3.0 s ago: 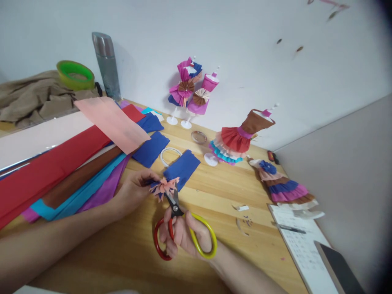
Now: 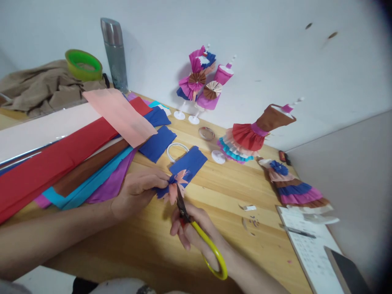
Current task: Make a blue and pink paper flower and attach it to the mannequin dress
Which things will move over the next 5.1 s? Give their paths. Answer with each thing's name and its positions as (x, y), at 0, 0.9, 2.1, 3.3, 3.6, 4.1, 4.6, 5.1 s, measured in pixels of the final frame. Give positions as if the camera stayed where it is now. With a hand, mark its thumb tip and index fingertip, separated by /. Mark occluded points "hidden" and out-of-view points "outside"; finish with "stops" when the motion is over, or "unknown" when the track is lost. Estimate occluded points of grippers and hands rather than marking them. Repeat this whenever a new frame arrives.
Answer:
scissors with red and yellow handles: (189, 222) (188, 221) (194, 216) (187, 214) stops
blue and pink paper flower: (174, 185) (173, 185) (167, 174) (210, 199) (208, 192) (204, 188) (201, 181) (201, 178)
left hand: (165, 186)/(170, 191) (165, 188)/(172, 192) (161, 174)/(162, 176) (197, 209)/(190, 210) (196, 201)/(190, 205) (195, 193)/(189, 200) (205, 190)/(215, 176) (199, 178)/(204, 172)
right hand: (183, 223)/(172, 223) (192, 219)/(173, 225) (186, 222)/(179, 221) (217, 202)/(215, 201) (216, 202)/(221, 210) (208, 190)/(210, 193) (215, 188)/(210, 191) (217, 189)/(214, 182)

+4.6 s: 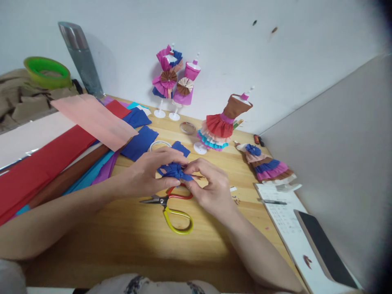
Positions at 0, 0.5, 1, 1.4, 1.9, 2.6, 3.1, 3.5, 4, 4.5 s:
left hand: (179, 179)/(186, 165) (176, 170)/(178, 163) (175, 170)/(172, 169) (173, 170)/(171, 171) (174, 169)/(171, 170) (173, 168)/(181, 153) (176, 170)/(178, 170) (177, 171)/(175, 177) (175, 170)/(176, 175) (179, 167)/(172, 172)
right hand: (189, 176)/(185, 179) (188, 176)/(186, 171) (187, 167)/(189, 173) (186, 166)/(189, 173) (191, 164)/(189, 166) (181, 170)/(183, 167) (181, 171)/(183, 178) (181, 172)/(182, 178) (182, 170)/(183, 178) (180, 168)/(178, 171)

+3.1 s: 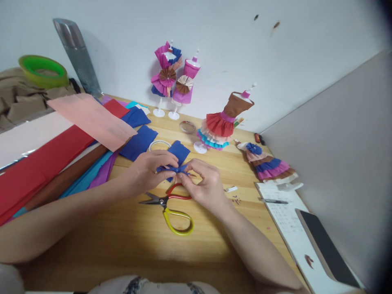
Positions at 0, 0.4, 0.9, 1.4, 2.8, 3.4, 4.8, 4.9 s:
scissors with red and yellow handles: (170, 204) (170, 204) (170, 204) (170, 204) (190, 173) (186, 175) (178, 177) (178, 177)
blue and pink paper flower: (176, 171) (177, 172) (177, 171) (174, 168) (161, 157) (166, 163) stops
left hand: (175, 171)/(177, 171) (176, 172)/(175, 178) (174, 171)/(176, 176) (178, 168)/(172, 173) (167, 158)/(164, 162) (169, 168)/(167, 169) stops
right hand: (180, 172)/(183, 179) (180, 173)/(182, 179) (182, 171)/(182, 179) (180, 169)/(178, 172) (185, 186)/(185, 170) (178, 192)/(180, 173) (166, 191)/(169, 173) (166, 191)/(169, 173)

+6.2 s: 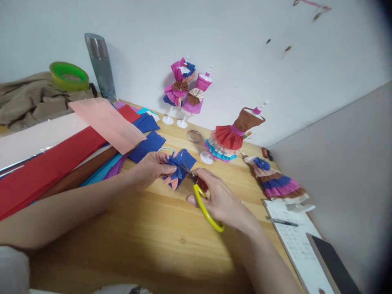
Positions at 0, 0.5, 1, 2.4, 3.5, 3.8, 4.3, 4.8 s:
scissors with red and yellow handles: (197, 184) (206, 182) (208, 179) (193, 185) (191, 189) stops
right hand: (187, 196)/(194, 188) (195, 185)/(192, 168) (198, 180)/(196, 166) (182, 193)/(186, 180) (177, 193)/(183, 192) (176, 193)/(187, 194) (178, 192)/(188, 194) (179, 191)/(192, 193)

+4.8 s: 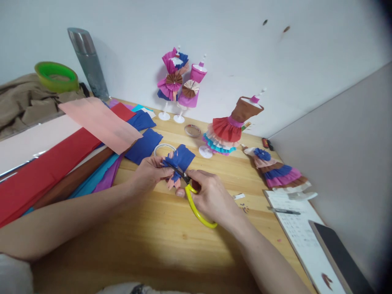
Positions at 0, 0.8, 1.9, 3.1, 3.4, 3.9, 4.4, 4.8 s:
scissors with red and yellow handles: (189, 184) (202, 193) (197, 179) (194, 183) (192, 183) (191, 185) (192, 185) (194, 184)
left hand: (179, 171)/(174, 175) (181, 182)/(178, 180) (182, 172)/(176, 167) (179, 174)/(170, 163) stops
right hand: (177, 188)/(190, 190) (190, 192)/(183, 184) (178, 178)/(184, 166) (178, 190)/(184, 179) (177, 188)/(187, 184) (176, 187)/(190, 189) (177, 187)/(189, 190) (181, 190)/(188, 184)

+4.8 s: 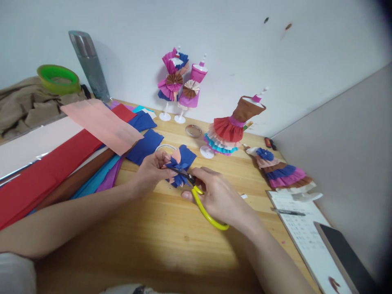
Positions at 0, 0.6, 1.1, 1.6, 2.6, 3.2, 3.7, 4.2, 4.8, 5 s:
scissors with red and yellow handles: (195, 185) (206, 181) (197, 180) (194, 182) (193, 183) (193, 183) (206, 179) (176, 201) stops
blue and pink paper flower: (177, 168) (173, 163) (173, 167) (170, 171) (171, 172) (171, 172) (157, 152) (180, 167) (190, 168) (188, 167)
left hand: (181, 173)/(170, 162) (176, 165)/(171, 158) (176, 170)/(171, 163) (176, 174)/(166, 169) (177, 176)/(167, 167) (175, 176)/(168, 168) (161, 165)/(156, 150) (185, 177)/(177, 163) (192, 168)/(187, 164) (191, 170)/(184, 162)
right hand: (182, 191)/(190, 185) (189, 182)/(190, 174) (183, 183)/(183, 171) (180, 187)/(180, 172) (180, 183)/(180, 173) (180, 184)/(179, 175) (195, 188)/(192, 177) (194, 193)/(185, 183) (195, 169)/(194, 171) (198, 168)/(193, 170)

